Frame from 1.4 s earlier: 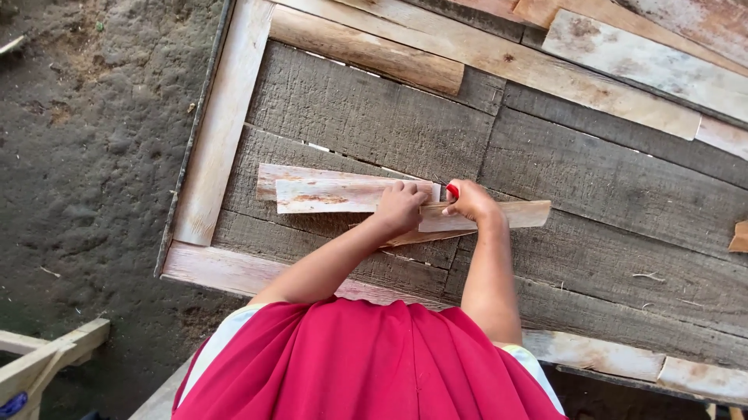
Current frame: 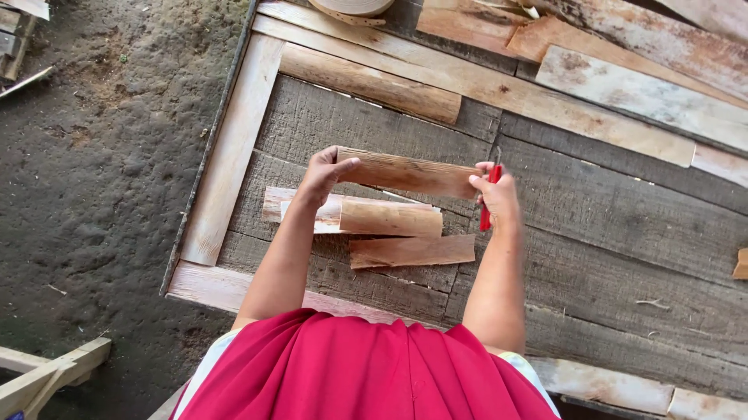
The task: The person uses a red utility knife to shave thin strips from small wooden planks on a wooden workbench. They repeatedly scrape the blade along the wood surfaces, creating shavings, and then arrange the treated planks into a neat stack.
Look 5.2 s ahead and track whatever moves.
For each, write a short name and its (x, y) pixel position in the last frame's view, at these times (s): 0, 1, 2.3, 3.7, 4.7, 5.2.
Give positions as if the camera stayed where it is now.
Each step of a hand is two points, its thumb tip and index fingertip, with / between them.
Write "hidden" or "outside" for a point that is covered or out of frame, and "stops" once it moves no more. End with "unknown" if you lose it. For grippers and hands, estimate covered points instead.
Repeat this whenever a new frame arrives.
red utility knife: (491, 190) (410, 137) (412, 138) (459, 213) (385, 147) (385, 147)
medium tan wood strip: (409, 174) (339, 105) stops
short tan wood strip: (392, 219) (392, 219) (392, 219) (390, 210) (316, 124) (315, 124)
left hand: (360, 162)/(355, 154) (341, 134)/(325, 109) (339, 130)/(325, 107) (368, 211)/(376, 185) (330, 148)/(317, 126) (330, 150)/(316, 126)
right hand: (471, 178)/(479, 168) (395, 118)/(406, 117) (396, 122)/(406, 117) (433, 214)/(435, 203) (365, 133)/(372, 129) (368, 140)/(373, 135)

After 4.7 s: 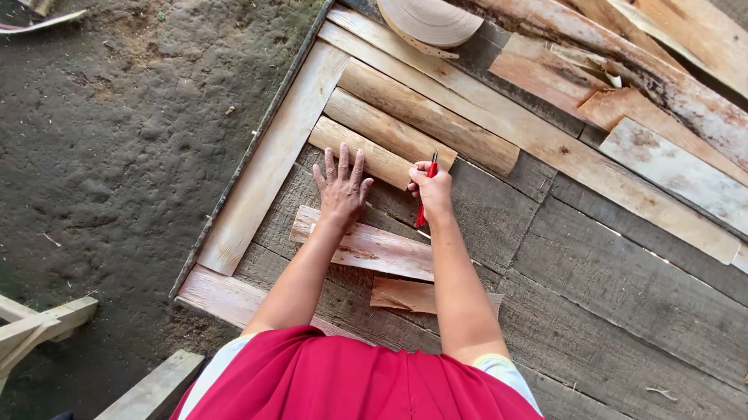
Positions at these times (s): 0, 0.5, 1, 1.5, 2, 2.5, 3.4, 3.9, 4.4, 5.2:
red utility knife: (428, 188) (427, 188) (424, 187) (426, 187) (444, 238) (443, 256) (464, 239) (435, 233) stops
brownish tan wood strip: (431, 297) (431, 297) (431, 297) (431, 297) (431, 297) (445, 302) (387, 182) (361, 191) (358, 186) (357, 185)
left hand: (372, 179)/(362, 153) (371, 180)/(361, 153) (371, 180)/(361, 152) (371, 180)/(362, 152) (412, 256)/(411, 252) (414, 296)/(414, 286) (405, 261)/(403, 233) (383, 240)/(384, 235) (362, 204)/(348, 177) (361, 203)/(349, 176)
right hand: (410, 169)/(417, 166) (411, 177)/(417, 172) (408, 179)/(415, 173) (410, 180)/(417, 174) (438, 252)/(434, 247) (441, 272)/(436, 266) (451, 217)/(459, 212) (422, 214)/(431, 208) stops

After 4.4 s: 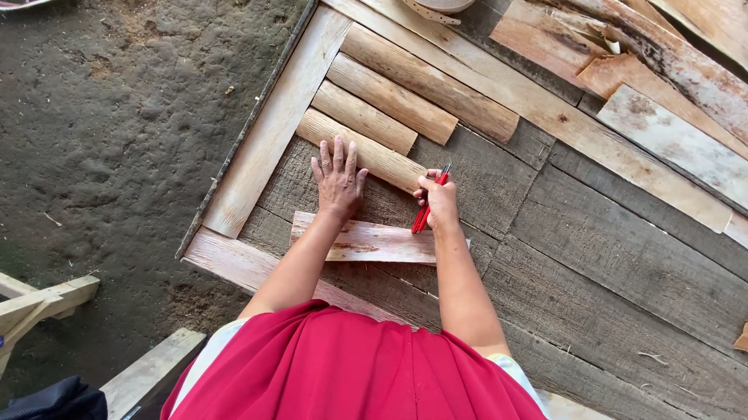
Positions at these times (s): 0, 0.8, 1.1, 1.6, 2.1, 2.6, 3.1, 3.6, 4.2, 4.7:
red utility knife: (431, 198) (435, 195) (438, 196) (422, 242) (441, 223) (424, 200) (442, 221) (441, 231) (439, 219) (399, 234)
whitish mottled wood strip: (386, 244) (386, 244) (386, 244) (387, 250) (396, 227) (376, 201) (368, 199) (362, 193) (358, 187) (357, 185)
long pinkish wood strip: (362, 225) (362, 225) (362, 225) (362, 225) (362, 225) (390, 277) stops
left hand: (366, 170)/(353, 144) (365, 170)/(354, 143) (366, 170)/(355, 143) (361, 193)/(359, 168) (325, 209)/(324, 183) (378, 294)/(395, 254) (357, 226)/(365, 196) (361, 213)/(377, 186) (368, 212)/(375, 184) (364, 207)/(373, 182)
right hand: (422, 178)/(430, 173) (421, 180)/(429, 174) (424, 182)/(434, 175) (413, 250)/(408, 233) (428, 240)/(433, 232) (415, 212)/(419, 206) (420, 233)/(440, 224) (425, 224)/(439, 217) (420, 219)/(433, 212) (385, 257)/(391, 243)

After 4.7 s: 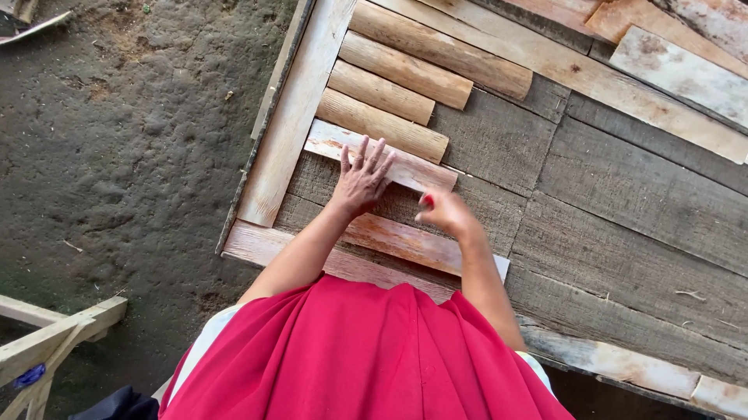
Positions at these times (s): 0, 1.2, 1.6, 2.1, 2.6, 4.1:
red utility knife: (428, 201) (421, 209) (437, 207) (470, 220) (474, 231) (463, 198)
long pinkish wood strip: (421, 246) (401, 224) (378, 199) stops
left hand: (390, 179)/(395, 154) (391, 245)/(403, 213) (371, 219)/(385, 191) (376, 215)/(387, 193) (378, 214)/(383, 191) (380, 180)/(378, 157)
right hand: (418, 224)/(420, 211) (414, 228)/(418, 214) (428, 223)/(435, 213) (452, 229)/(466, 222) (457, 225)/(468, 218) (448, 205)/(457, 195)

